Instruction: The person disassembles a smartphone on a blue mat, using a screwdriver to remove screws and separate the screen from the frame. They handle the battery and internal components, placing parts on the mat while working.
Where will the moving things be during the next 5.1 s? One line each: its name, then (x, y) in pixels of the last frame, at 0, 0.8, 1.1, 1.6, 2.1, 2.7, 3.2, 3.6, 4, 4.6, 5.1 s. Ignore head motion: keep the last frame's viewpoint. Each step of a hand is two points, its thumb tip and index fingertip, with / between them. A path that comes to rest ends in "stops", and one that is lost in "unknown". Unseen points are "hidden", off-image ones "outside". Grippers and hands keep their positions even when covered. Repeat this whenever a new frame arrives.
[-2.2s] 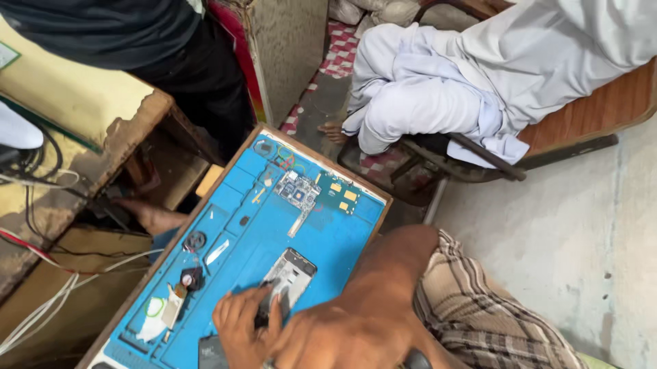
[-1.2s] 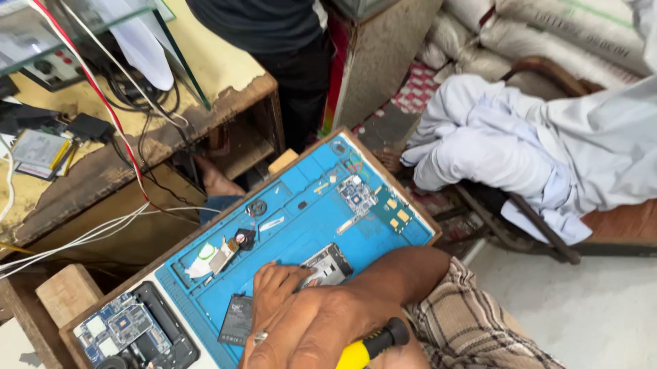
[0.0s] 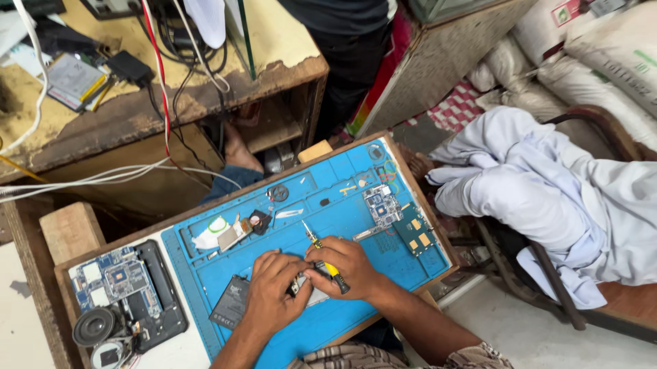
yellow and black screwdriver: (327, 266) (330, 266) (328, 266) (325, 270) (328, 271) (329, 272) (329, 274) (317, 259) (325, 255) (345, 249) (459, 231)
opened smartphone frame: (311, 285) (319, 287) (315, 290) (314, 288) (320, 301) (322, 301) (320, 302) (303, 293) (296, 281) (312, 277) (326, 283)
left hand: (310, 281)/(307, 267) (313, 283)/(312, 273) (314, 284)/(312, 274) (316, 297)/(317, 287) (332, 312)/(326, 295) (336, 313)/(328, 295) (335, 312)/(328, 294) (330, 292)/(324, 272) (309, 282)/(301, 268) (322, 293)/(321, 271) (339, 331)/(344, 315)
right hand: (306, 276)/(310, 259) (311, 276)/(314, 260) (311, 278)/(312, 262) (312, 289)/(309, 265) (317, 292)/(311, 267) (320, 294)/(311, 269) (318, 294)/(311, 267) (311, 281)/(305, 259) (308, 279)/(313, 255) (322, 273)/(334, 239) (440, 225)/(463, 214)

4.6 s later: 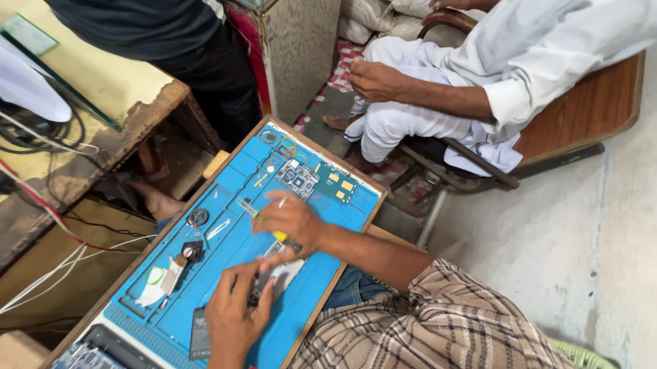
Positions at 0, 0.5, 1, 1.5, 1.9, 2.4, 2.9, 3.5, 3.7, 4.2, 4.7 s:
yellow and black screwdriver: (275, 233) (371, 165) (381, 167) (378, 157) (482, 134) (367, 147) (355, 149) (349, 148) (346, 149) (339, 138) (328, 136)
opened smartphone frame: (273, 274) (288, 277) (275, 273) stops
left hand: (272, 280)/(258, 262) (292, 300)/(287, 284) (299, 337)/(284, 318) (313, 345)/(296, 332) (314, 347)/(301, 330) (297, 349)/(290, 333) (290, 345)/(284, 331) (301, 344)/(288, 332) (302, 350)/(285, 340) stops
right hand: (266, 264)/(260, 231) (352, 168)/(367, 149) (366, 160)/(365, 158) (361, 153)/(364, 151) (506, 131)/(472, 114) (346, 152)/(353, 151) (333, 154)/(345, 151) (333, 160)/(348, 149) (319, 164)/(337, 150) (318, 148)/(331, 143) (320, 148)/(330, 143)

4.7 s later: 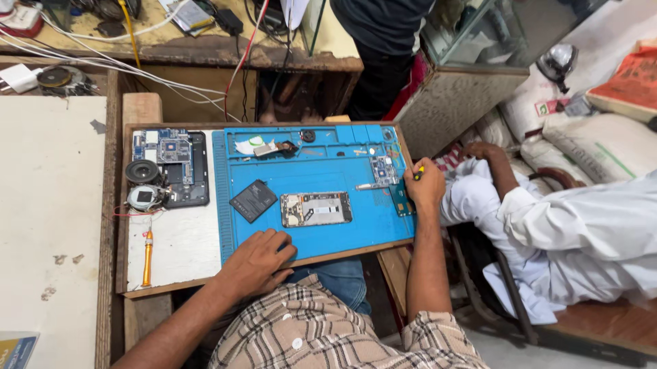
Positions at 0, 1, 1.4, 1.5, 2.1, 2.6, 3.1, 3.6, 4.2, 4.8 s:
yellow and black screwdriver: (420, 171) (422, 172) (417, 169) (418, 170) (442, 185) (436, 194) (438, 188) (422, 175) (427, 176) (410, 173)
metal tweezers: hidden hidden hidden hidden hidden hidden hidden hidden (417, 148) (348, 162)
left hand: (289, 277)/(290, 257) (295, 270)/(296, 251) (294, 271)/(296, 253) (293, 271)/(296, 253) (296, 269)/(291, 249) (297, 270)/(293, 250) (297, 271)/(292, 251) (299, 277)/(294, 255) (297, 277)/(293, 255) (303, 278)/(299, 256)
right hand: (407, 174)/(417, 177) (409, 169)/(417, 163) (408, 168)/(414, 164) (408, 168)/(415, 165) (435, 177)/(429, 176) (429, 184)/(426, 183) (429, 178)/(426, 176) (408, 176)/(419, 174) (416, 172)/(422, 169) (403, 168)/(407, 159)

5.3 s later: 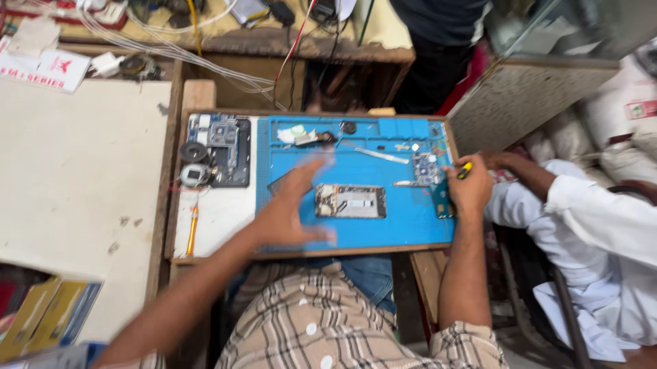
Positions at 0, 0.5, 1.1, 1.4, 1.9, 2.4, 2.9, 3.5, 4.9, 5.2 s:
yellow and black screwdriver: (465, 168) (463, 176) (462, 172) (465, 170) (488, 173) (512, 164) (476, 182) stops
left hand: (334, 235)/(330, 159) (311, 98)/(291, 56) (332, 254)/(337, 237) (330, 268)/(335, 245) (322, 256)/(335, 247) (318, 256)/(326, 248) (329, 263)/(328, 255) (323, 266)/(324, 257) (331, 258)/(326, 257) (323, 259)/(324, 260)
right hand: (447, 167)/(462, 164) (452, 174)/(459, 172) (454, 172)/(460, 169) (453, 163)/(463, 163) (476, 158)/(483, 161) (531, 167)/(511, 149) (464, 172)/(464, 179) (466, 176)/(468, 186) stops

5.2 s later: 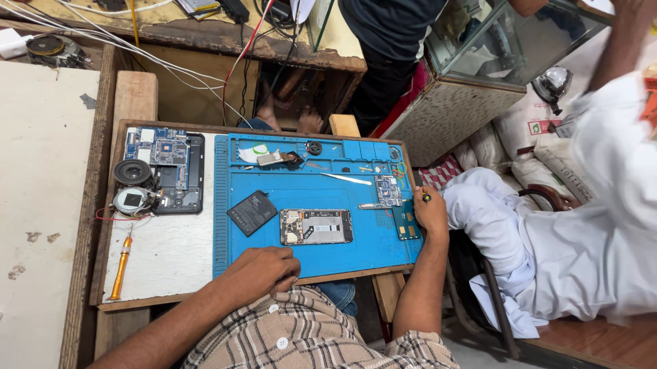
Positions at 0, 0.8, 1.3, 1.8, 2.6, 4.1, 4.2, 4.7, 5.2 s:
yellow and black screwdriver: (425, 197) (452, 198) (445, 198) (437, 198) (465, 190) (415, 190) stops
right hand: (418, 186)/(419, 195) (445, 189)/(452, 177) (472, 189)/(454, 188) (431, 183)/(419, 187) (450, 180)/(451, 179) (406, 184)/(410, 181) stops

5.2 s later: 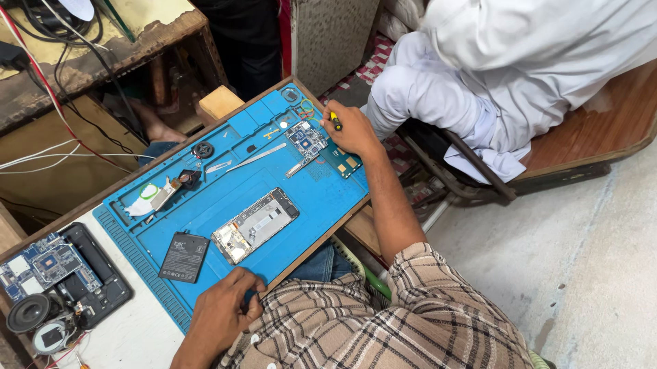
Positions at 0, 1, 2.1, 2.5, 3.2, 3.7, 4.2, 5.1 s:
yellow and black screwdriver: (335, 119) (339, 112) (298, 127) (386, 295) (336, 123) (227, 206) (227, 220) (213, 239)
left hand: (255, 299)/(261, 287) (251, 297)/(256, 288) (254, 289)/(240, 255) (250, 272)/(229, 240) (107, 316)/(143, 239) (248, 268)/(222, 244) (248, 269)/(223, 249) (234, 280)/(212, 250)
right hand: (321, 122)/(327, 118) (324, 114)/(333, 108) (292, 137)/(287, 133) (326, 282)/(348, 276) (327, 135)/(322, 126) (236, 218)/(226, 182) (230, 230)/(226, 204) (211, 252)/(205, 232)

